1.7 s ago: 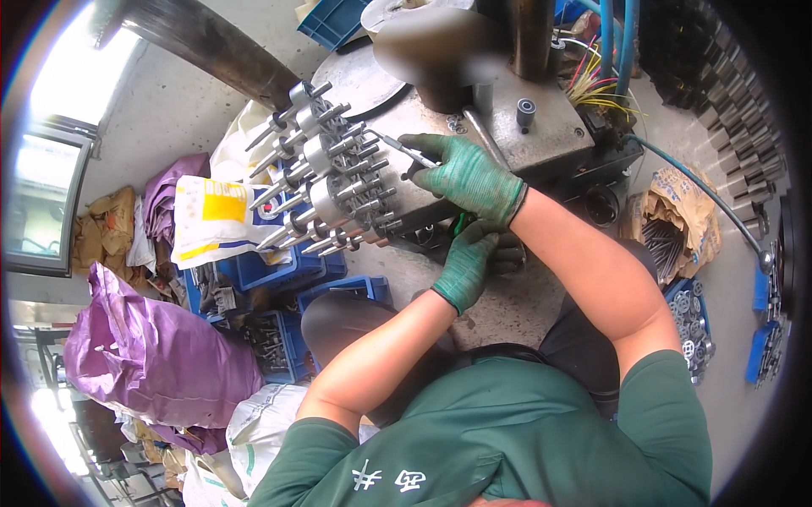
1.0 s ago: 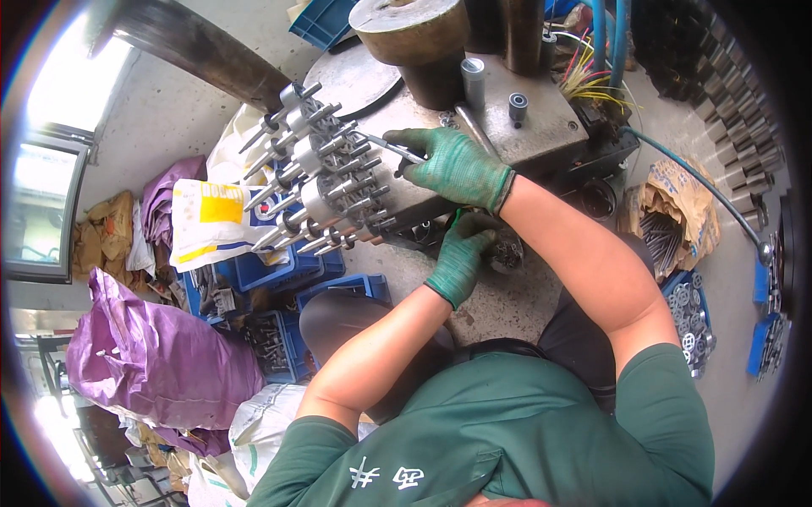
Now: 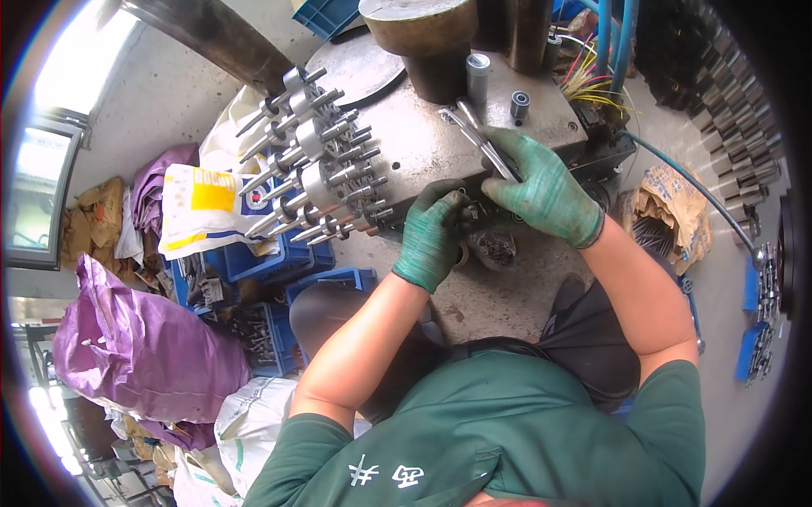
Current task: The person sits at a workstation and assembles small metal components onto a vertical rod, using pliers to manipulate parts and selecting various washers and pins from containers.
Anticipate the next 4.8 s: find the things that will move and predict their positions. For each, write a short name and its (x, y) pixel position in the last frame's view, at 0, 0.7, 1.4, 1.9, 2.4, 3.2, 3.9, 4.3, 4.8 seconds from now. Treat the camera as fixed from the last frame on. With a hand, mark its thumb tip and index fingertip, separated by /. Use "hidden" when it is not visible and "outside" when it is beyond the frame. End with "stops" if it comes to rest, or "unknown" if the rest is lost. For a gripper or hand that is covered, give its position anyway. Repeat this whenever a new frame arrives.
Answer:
steel snap-ring pliers: (477, 138) (496, 155) (487, 174) (482, 189) (481, 178) (406, 152) stops
small metal snap ring: (464, 196) (494, 212) (467, 199) (447, 190) (448, 169) hidden hidden hidden hidden
left hand: (457, 194)/(460, 184) (483, 214)/(485, 204) (449, 188)/(453, 184) (434, 189)/(433, 189) (437, 193)/(442, 183) (485, 234)/(493, 217) (492, 231)/(497, 222) (494, 228)/(497, 223) (489, 219)/(489, 214)
right hand: (492, 183)/(484, 131) (503, 209)/(495, 186) (513, 214)/(492, 155) (524, 205)/(490, 176) (515, 201)/(488, 168) (412, 170)/(406, 148) (410, 174)/(402, 149) (408, 172)/(399, 147) (412, 176)/(403, 160)

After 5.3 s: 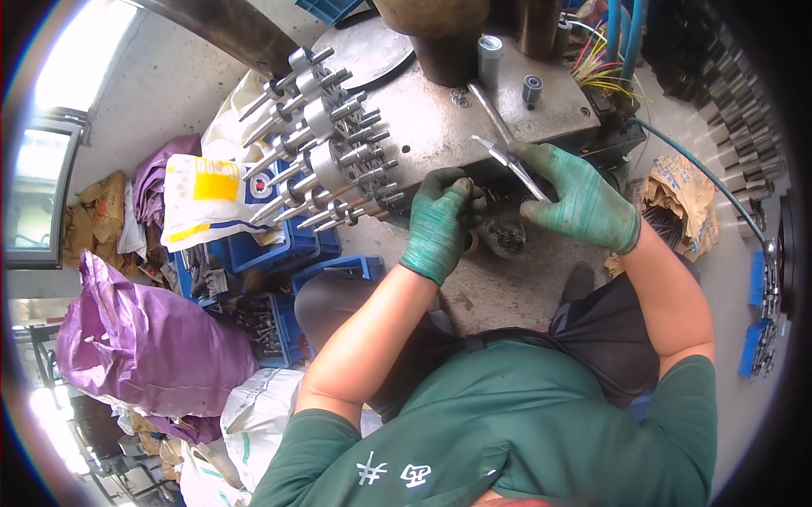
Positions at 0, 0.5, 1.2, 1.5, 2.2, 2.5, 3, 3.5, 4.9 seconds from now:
steel snap-ring pliers: (505, 157) (511, 184) (509, 187) (509, 189) (448, 148) (415, 143) (418, 140) (411, 143) (613, 44)
small metal snap ring: hidden (474, 189) (474, 191) (473, 193) (411, 135) (389, 135) (389, 134) hidden hidden
left hand: (464, 182)/(464, 175) (466, 185)/(472, 172) (464, 188)/(469, 172) (466, 189)/(472, 174) (523, 251)/(525, 237) (511, 280)/(512, 262) (513, 279)/(515, 262) (512, 278)/(515, 260) (467, 148)/(461, 118)
right hand: (531, 207)/(515, 146) (559, 199)/(524, 172) (547, 205)/(523, 176) (548, 206)/(520, 178) (455, 168)/(449, 158) (419, 153)/(422, 148) (423, 150)/(421, 145) (417, 157)/(415, 145) (633, 93)/(597, 56)

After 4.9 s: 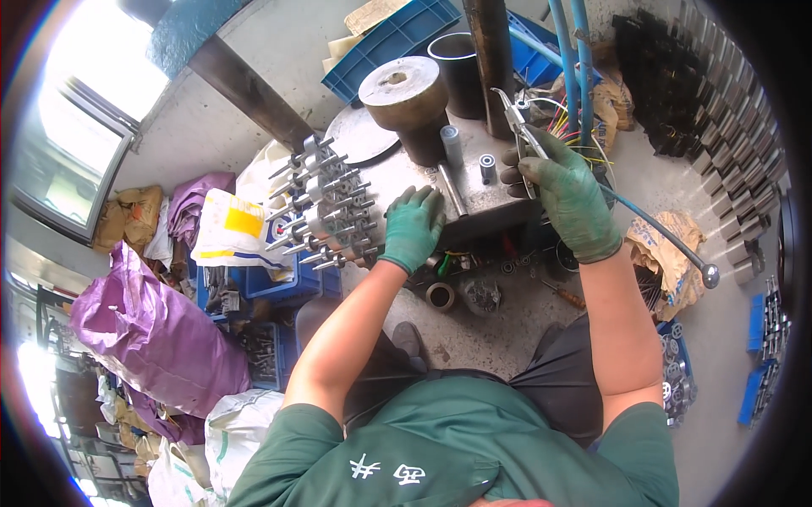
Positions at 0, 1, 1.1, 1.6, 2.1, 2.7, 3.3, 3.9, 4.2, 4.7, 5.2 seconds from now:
steel snap-ring pliers: (518, 123) (502, 127) (504, 127) (479, 129) (455, 165) (459, 159) (436, 184) (435, 206) (438, 196) (379, 148) (373, 148)
small metal snap ring: hidden hidden hidden hidden hidden (444, 198) (428, 200) (412, 203) (413, 189) (350, 136) (345, 139)
left hand: (439, 216)/(435, 191) (426, 211)/(427, 205) (427, 198)/(424, 191) (424, 172)/(422, 163) (443, 205)/(446, 198) (437, 200)/(446, 195) (404, 202)/(405, 202) (407, 204)/(407, 204) (409, 210)/(410, 202) (475, 266)/(482, 257) (471, 266)/(481, 253)
right hand: (527, 161)/(511, 136) (509, 166)/(498, 139) (510, 161)/(499, 137) (471, 175)/(470, 149) (446, 196)/(445, 181) (443, 192)/(444, 170) (465, 220)/(441, 174) (476, 222)/(440, 196) (474, 216)/(443, 188) (396, 176)/(383, 150) (391, 172)/(376, 147)

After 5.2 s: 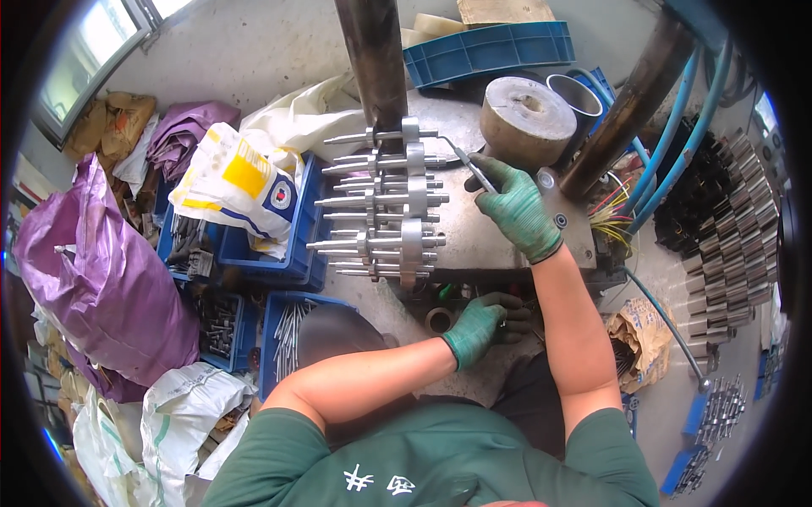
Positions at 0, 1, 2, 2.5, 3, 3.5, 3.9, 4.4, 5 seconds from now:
steel snap-ring pliers: (467, 161) (461, 161) (533, 191) (524, 247) (518, 266) (514, 269) (514, 266) (521, 265) (524, 268)
left hand: (507, 314)/(517, 302) (506, 305)/(516, 299) (490, 276)/(493, 274) (492, 258)/(495, 257) (480, 250)/(480, 249) (481, 252)/(480, 249) (477, 248)/(482, 247) (484, 254)/(489, 242) (482, 252)/(486, 249)
right hand: (480, 198)/(467, 161) (466, 197)/(459, 157) (534, 230)/(526, 197) (538, 286)/(538, 236) (549, 291)/(533, 258) (546, 291)/(527, 261) (549, 288)/(527, 261) (555, 287)/(534, 260) (555, 289)/(537, 264)

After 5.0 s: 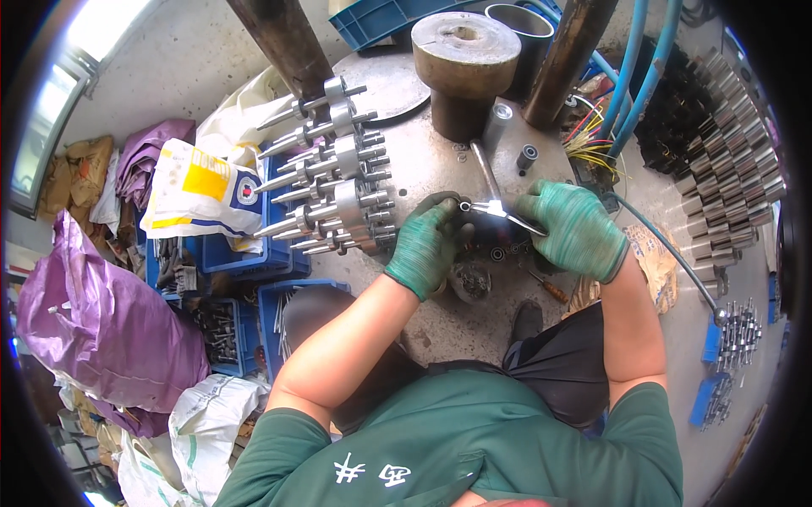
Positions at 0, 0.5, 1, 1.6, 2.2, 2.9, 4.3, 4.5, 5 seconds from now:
steel snap-ring pliers: (496, 209) (432, 160) (407, 143) (403, 140) (396, 144) (394, 149) (480, 185) (488, 211) (487, 212)
small metal snap ring: (464, 205) (397, 135) hidden hidden hidden hidden hidden hidden hidden
left hand: (449, 201)/(454, 196) (492, 260)/(499, 250) (483, 256)/(489, 252) (486, 255)/(494, 253) (488, 255)/(494, 250) (486, 279)/(489, 259) (453, 217)/(457, 217) (447, 209)/(448, 207) (440, 203)/(443, 206)
right hand: (535, 228)/(510, 203) (440, 189)/(431, 151) (407, 168)/(400, 138) (403, 166)/(400, 134) (399, 167)/(394, 134) (384, 178)/(378, 145) (505, 214)/(489, 169) (527, 230)/(501, 199) (528, 227)/(499, 199)

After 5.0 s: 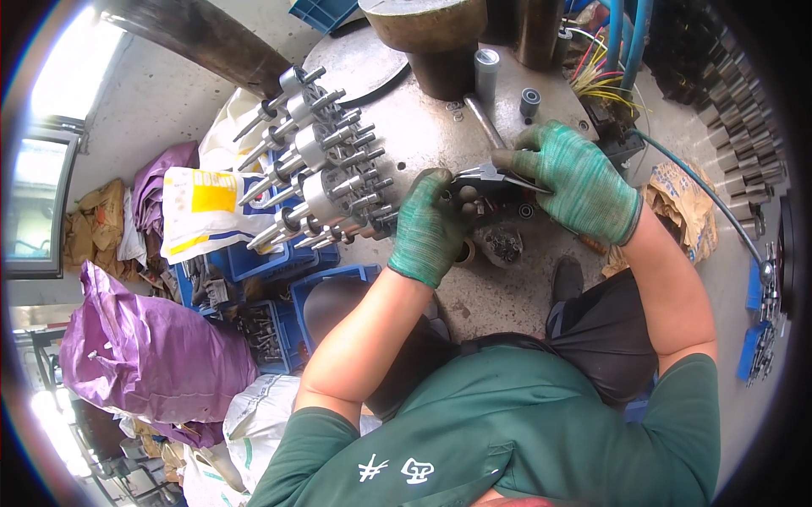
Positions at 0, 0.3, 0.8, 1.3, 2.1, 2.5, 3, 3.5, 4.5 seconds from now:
steel snap-ring pliers: (491, 172) (486, 164) (436, 127) (395, 126) (386, 131) (387, 135) (388, 137) (423, 112) (481, 176)
small metal snap ring: (453, 177) (449, 170) (393, 110) hidden hidden hidden hidden hidden hidden
left hand: (440, 171)/(445, 173) (435, 167)/(444, 169) (472, 201)/(476, 186) (490, 219)/(496, 212) (492, 211)/(498, 210) (499, 220)/(499, 211) (494, 214)/(498, 212) (479, 204)/(480, 202) (433, 175)/(443, 174)
right hand: (541, 181)/(501, 156) (533, 173)/(496, 150) (442, 153)/(431, 123) (406, 145)/(392, 122) (396, 148)/(384, 125) (395, 152)/(385, 122) (393, 155)/(385, 118) (426, 143)/(422, 110) (535, 192)/(496, 162)

